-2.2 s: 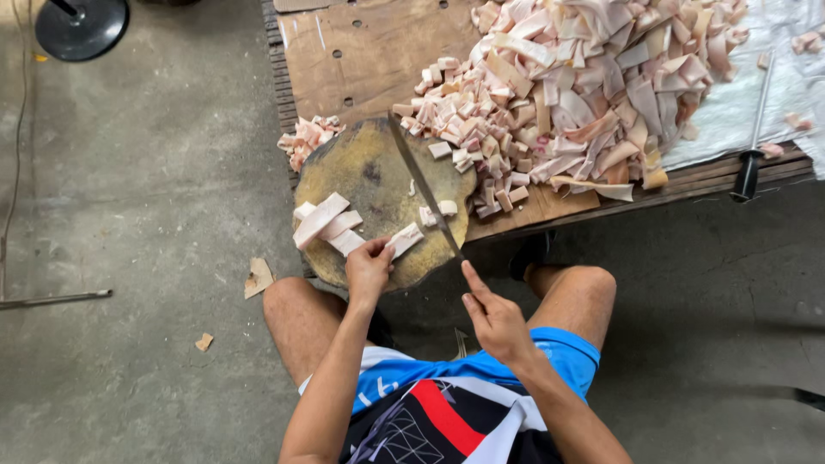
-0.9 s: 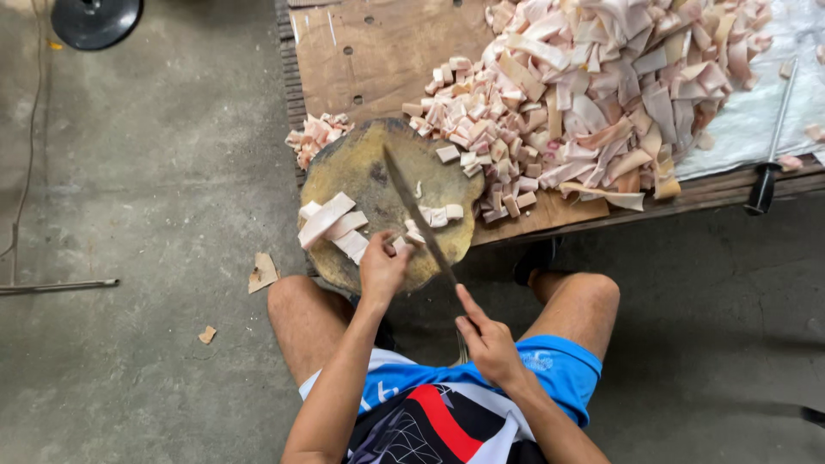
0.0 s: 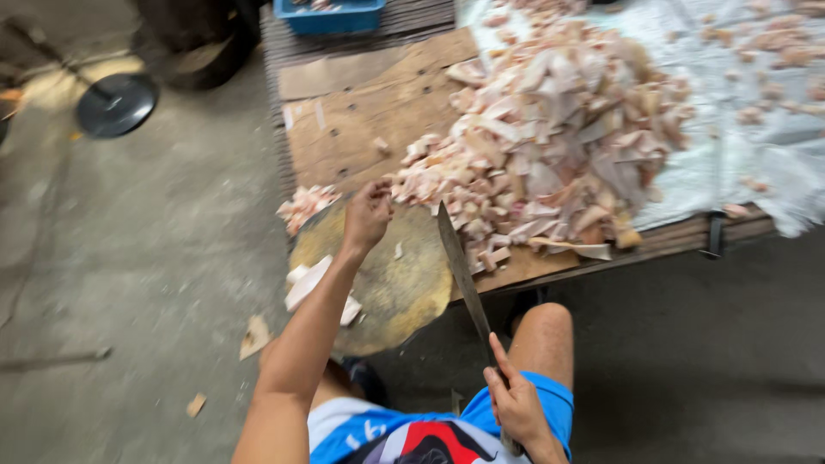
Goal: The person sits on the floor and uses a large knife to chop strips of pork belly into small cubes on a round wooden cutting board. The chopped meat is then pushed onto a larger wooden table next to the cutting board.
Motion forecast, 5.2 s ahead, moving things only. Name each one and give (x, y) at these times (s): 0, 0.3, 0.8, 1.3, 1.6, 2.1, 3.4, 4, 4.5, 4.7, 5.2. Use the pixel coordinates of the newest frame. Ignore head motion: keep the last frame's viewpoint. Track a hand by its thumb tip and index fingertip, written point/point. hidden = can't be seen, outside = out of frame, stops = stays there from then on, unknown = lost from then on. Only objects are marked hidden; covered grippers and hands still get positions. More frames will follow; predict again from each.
large knife: (477, 316) (450, 320) (441, 322) (412, 284) (406, 282) (404, 291) (395, 266) (401, 307) (391, 272) (394, 299) (394, 269)
pale pork strip: (307, 282) (320, 264) (332, 267) (381, 290) (381, 295) (381, 295) (387, 286) (375, 297) stops
left hand: (389, 195)/(391, 181) (320, 286)/(315, 265) (329, 276)/(334, 249) (360, 299)/(358, 280) (360, 303)/(357, 295) (357, 306)/(354, 299) (378, 298)/(368, 294) (356, 305)/(355, 295) (360, 294)/(358, 285) (362, 295)/(360, 286) (366, 297)/(360, 286)
right hand: (488, 374)/(493, 337) (456, 375)/(470, 333) (446, 368)/(444, 360) (436, 362)/(439, 328) (432, 361)/(434, 324) (427, 360)/(424, 324) (433, 374)/(436, 331) (434, 381)/(428, 344) (432, 392)/(439, 366) (420, 371)/(417, 333) (431, 388)/(438, 361)

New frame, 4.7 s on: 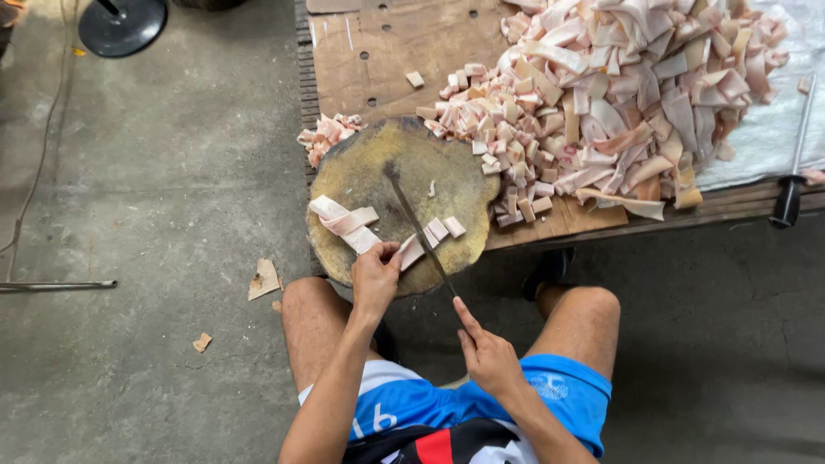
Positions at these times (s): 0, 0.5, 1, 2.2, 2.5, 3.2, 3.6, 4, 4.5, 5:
large knife: (433, 258) (447, 221) (451, 231) (544, 219) (490, 254) (474, 284) (491, 277) (457, 270) (458, 263) (479, 218)
pale pork strip: (346, 220) (346, 220) (346, 220) (346, 220) (345, 207) (344, 211) (423, 252) (419, 269) (419, 259) (419, 251)
left hand: (398, 253)/(395, 245) (401, 256)/(394, 245) (391, 255)/(391, 250) (485, 141)/(480, 119) (386, 236)/(386, 218) (327, 210)/(330, 177) (391, 245)/(391, 232) (384, 280)/(382, 269) (385, 276)/(382, 264) (388, 267)/(387, 256)
right hand: (458, 332)/(457, 293) (479, 346)/(494, 316) (482, 334)/(486, 293) (532, 289)/(553, 255) (494, 321)/(509, 282) (487, 338)/(493, 300) (499, 343)/(510, 305) (472, 344)/(476, 307) (476, 337)/(478, 300) (494, 339)/(512, 310)

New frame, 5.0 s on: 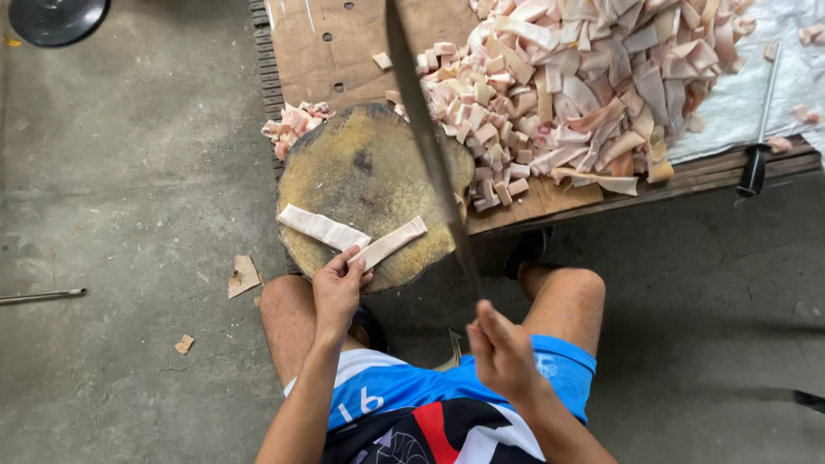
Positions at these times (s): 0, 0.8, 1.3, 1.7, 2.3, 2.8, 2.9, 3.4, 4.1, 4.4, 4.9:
large knife: (449, 206) (422, 244) (446, 198) (442, 235) (411, 249) (412, 272) (425, 265) (550, 240) (472, 281) (468, 277) (463, 285)
pale pork strip: (324, 228) (324, 228) (324, 228) (324, 228) (324, 228) (324, 228) (324, 228) (324, 228) (347, 237) (346, 237) (378, 254)
left hand: (362, 259)/(360, 247) (375, 253)/(371, 242) (368, 243)/(365, 236) (372, 250)/(371, 245) (374, 256)/(374, 253) (371, 266)/(367, 259) (390, 275)/(369, 255) (466, 145)/(459, 134) (336, 234)/(313, 211) (335, 231)/(301, 223) (369, 213)/(365, 207)
right hand: (471, 328)/(486, 300) (448, 317)/(448, 278) (471, 322)/(487, 293) (464, 313)/(467, 272) (442, 321)/(438, 283) (434, 342)/(436, 298) (449, 333)/(449, 293) (540, 322)/(560, 283) (478, 334)/(491, 294) (483, 313)/(474, 307) (474, 326)/(466, 311)

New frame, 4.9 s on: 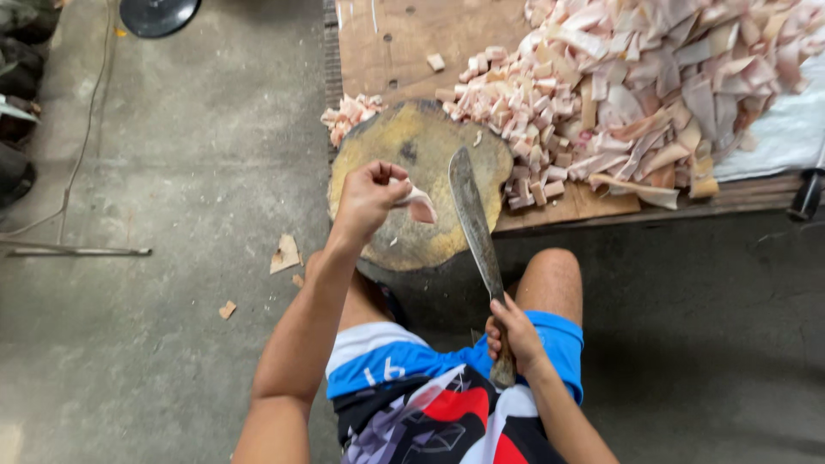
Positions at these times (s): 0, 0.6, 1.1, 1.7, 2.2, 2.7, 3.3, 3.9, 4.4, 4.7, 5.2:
large knife: (487, 264) (455, 208) (504, 179) (496, 195) (462, 212) (442, 219) (440, 191) (449, 177) (452, 197) (423, 222) (459, 220)
pale pork strip: (414, 198) (413, 198) (414, 202) (414, 205) (409, 205) (417, 204) (420, 203) (416, 205) (411, 215) (420, 216) (425, 206)
left hand: (406, 180)/(403, 175) (388, 209)/(378, 197) (388, 224)/(375, 215) (393, 221)/(386, 217) (390, 216)/(387, 214) (398, 217)/(396, 210) (405, 211)/(405, 204) (401, 210)/(399, 202) (398, 214)/(400, 209) (390, 216)/(391, 212) (421, 203)/(417, 198)
right hand: (493, 303)/(487, 290) (476, 284)/(478, 249) (504, 302)/(531, 272) (506, 294)/(523, 247) (482, 282)/(485, 246) (463, 287)/(462, 251) (465, 286)/(470, 255) (473, 290)/(486, 256) (472, 281)/(477, 240) (447, 293)/(443, 258) (474, 292)/(481, 254)

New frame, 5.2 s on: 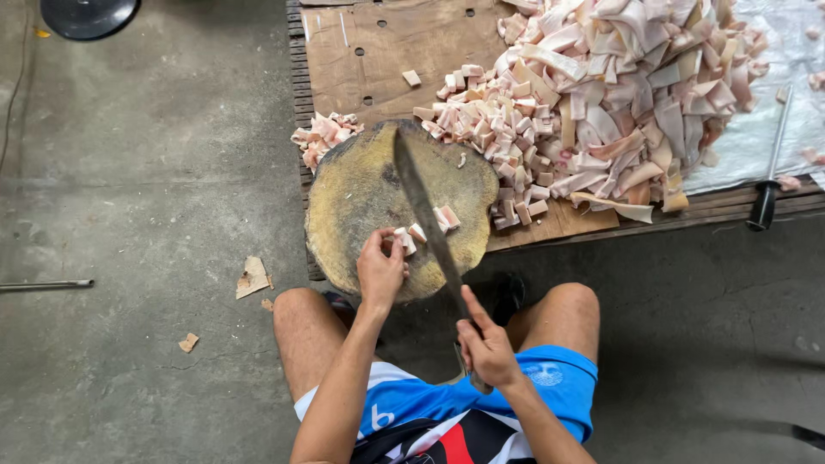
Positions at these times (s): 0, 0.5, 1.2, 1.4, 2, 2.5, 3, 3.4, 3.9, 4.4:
large knife: (441, 255) (525, 224) (450, 272) (443, 279) (426, 281) (400, 227) (434, 283) (473, 270) (450, 241) (476, 208)
pale pork strip: hidden hidden hidden hidden hidden hidden (410, 172) (395, 235) (430, 226) (423, 230)
curved pork strip: hidden hidden hidden hidden hidden hidden (438, 75) (386, 181) (376, 170) (376, 170)
flat pork strip: hidden hidden hidden hidden hidden hidden (406, 207) (390, 205) (370, 202) (370, 202)
left hand: (402, 239)/(396, 233) (487, 178)/(468, 147) (394, 244)/(393, 232) (383, 233)/(382, 222) (604, 66)/(591, 8) (594, 12)/outside (405, 184)/(407, 158) (377, 245)/(374, 225) (418, 237)/(418, 231) (407, 257)/(394, 244)
right hand: (460, 327)/(464, 288) (525, 295)/(540, 260) (457, 329)/(469, 288) (450, 332)/(450, 304) (441, 342)/(430, 323) (434, 317)/(424, 305) (446, 328)/(433, 313) (482, 321)/(487, 292) (471, 314)/(477, 278) (492, 313)/(506, 274)

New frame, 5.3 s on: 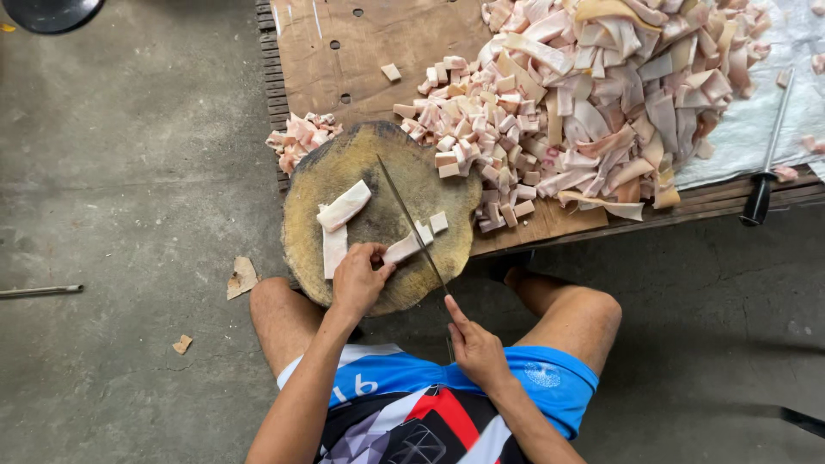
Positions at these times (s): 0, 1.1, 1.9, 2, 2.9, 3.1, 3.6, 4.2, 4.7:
large knife: (429, 258) (450, 229) (538, 222) (514, 240) (449, 237) (428, 236) (443, 216) (446, 218) (421, 239)
curved pork strip: (344, 205) (344, 205) (344, 205) (344, 205) (404, 249) (402, 248) (398, 242) (393, 242) (384, 251)
left hand: (394, 268)/(384, 253) (382, 254)/(377, 238) (467, 129)/(459, 95) (414, 142)/(410, 129) (383, 259)/(379, 251) (384, 260)/(382, 249) (383, 248)/(382, 238) (384, 252)/(377, 237) (379, 256)/(373, 243)
right hand: (451, 329)/(452, 293) (466, 339)/(481, 307) (517, 314)/(541, 276) (506, 319)/(524, 279) (471, 348)/(484, 312) (452, 330)/(458, 301) (467, 327)/(480, 293) (469, 320)/(479, 281) (447, 315)/(448, 278)

